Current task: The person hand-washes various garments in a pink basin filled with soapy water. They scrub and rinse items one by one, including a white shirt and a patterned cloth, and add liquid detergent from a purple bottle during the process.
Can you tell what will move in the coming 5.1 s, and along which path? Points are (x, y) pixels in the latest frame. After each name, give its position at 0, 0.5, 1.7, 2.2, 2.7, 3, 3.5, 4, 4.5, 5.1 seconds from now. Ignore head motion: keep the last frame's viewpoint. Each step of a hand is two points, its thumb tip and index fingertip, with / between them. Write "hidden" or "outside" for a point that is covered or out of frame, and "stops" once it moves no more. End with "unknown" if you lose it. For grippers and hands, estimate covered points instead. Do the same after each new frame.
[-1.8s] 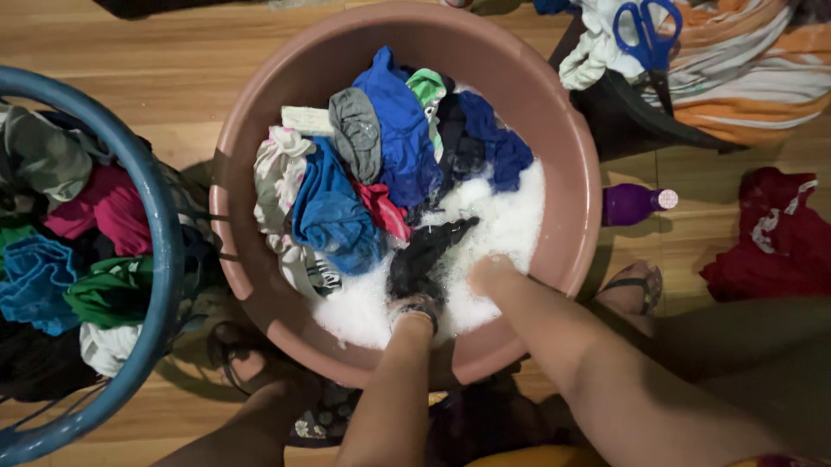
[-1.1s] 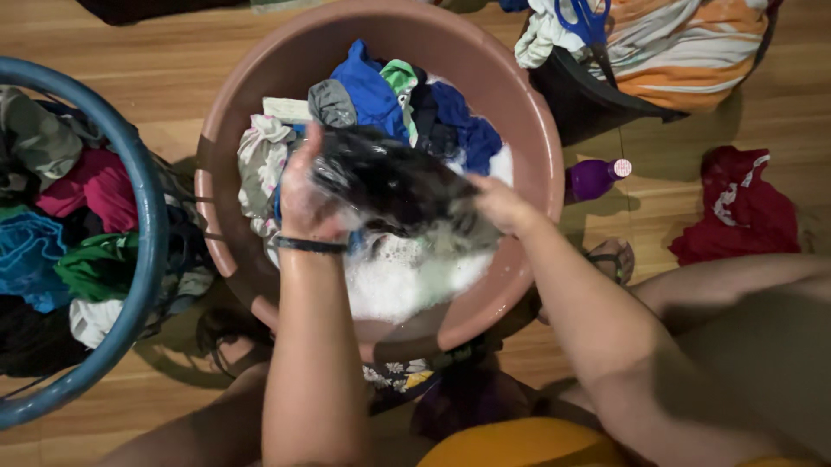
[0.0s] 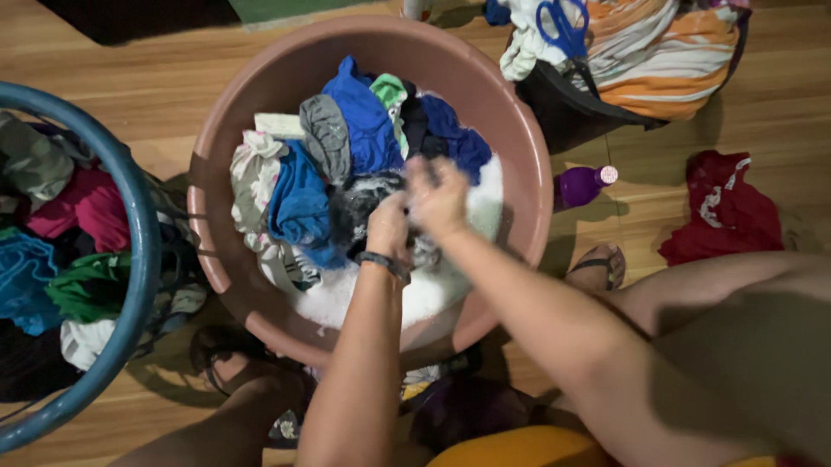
wet black garment: (374, 208) (389, 194) (394, 204) (393, 168) (383, 172) (381, 207) (397, 217) (411, 228) (410, 246) (409, 243)
left hand: (402, 183)/(418, 198) (420, 202)/(424, 194) (386, 196)/(398, 201) (348, 150)/(379, 152) (317, 141)/(355, 140) (372, 184)/(395, 180) (373, 196)/(395, 195) (395, 220)/(398, 229) (423, 293)/(414, 282) (426, 289)/(417, 286)
right hand: (409, 168)/(419, 183) (426, 213)/(420, 163) (389, 218)/(396, 214) (446, 145)/(422, 147) (436, 189)/(428, 170) (352, 221)/(357, 215) (360, 218)/(373, 221) (462, 202)/(474, 184) (443, 297)/(434, 249) (461, 285)/(447, 261)

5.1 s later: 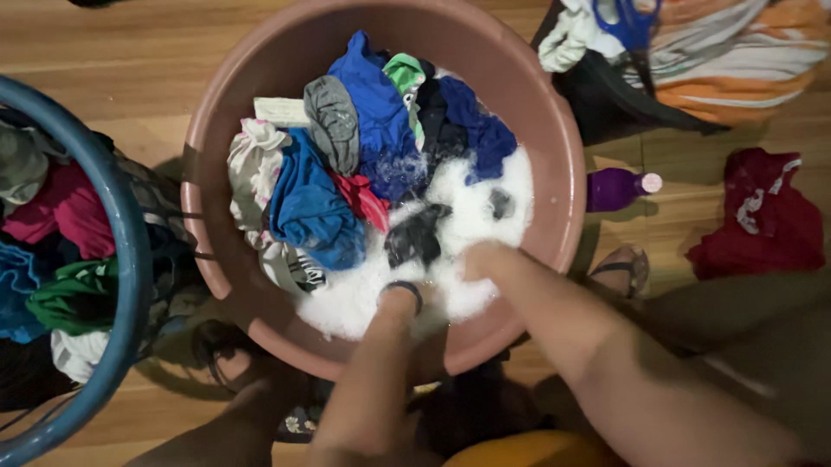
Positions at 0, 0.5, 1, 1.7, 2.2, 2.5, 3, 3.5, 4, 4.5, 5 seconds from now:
wet black garment: (417, 235) (454, 202) (414, 220) (418, 234) (412, 240) (409, 244) (443, 230) (420, 177) (394, 220) (416, 219) (408, 148)
left hand: (434, 284)/(425, 279) (408, 172)/(454, 179) (387, 180)/(413, 182) (416, 202)/(430, 212) (438, 271)/(423, 263) (440, 277)/(426, 274) (450, 208)/(456, 219) (314, 151)/(362, 145) (385, 195)/(406, 199) (403, 186)/(422, 196) (331, 122)/(427, 138)
right hand: (473, 282)/(458, 255) (475, 219)/(469, 193) (391, 225)/(393, 220) (424, 205)/(441, 210) (454, 276)/(455, 239) (467, 281)/(463, 253) (465, 255)/(453, 233) (508, 158)/(471, 127) (373, 223)/(387, 216) (421, 162)/(436, 162) (422, 217)/(431, 187)

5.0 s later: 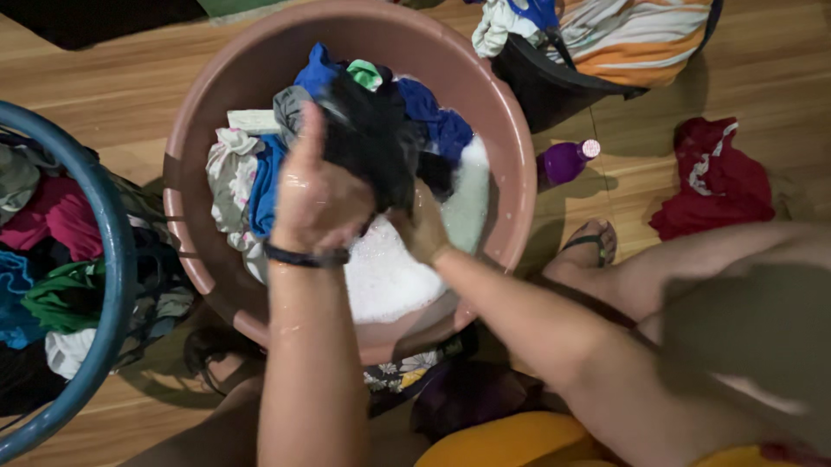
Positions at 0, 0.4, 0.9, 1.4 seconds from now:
wet black garment: (374, 140) (369, 178) (370, 183) (397, 188)
left hand: (298, 115)/(382, 124) (338, 158)/(369, 167) (376, 186)/(387, 186) (331, 146)/(353, 143)
right hand: (398, 206)/(405, 178) (375, 174)/(366, 164) (374, 170)/(378, 181) (442, 141)/(438, 147)

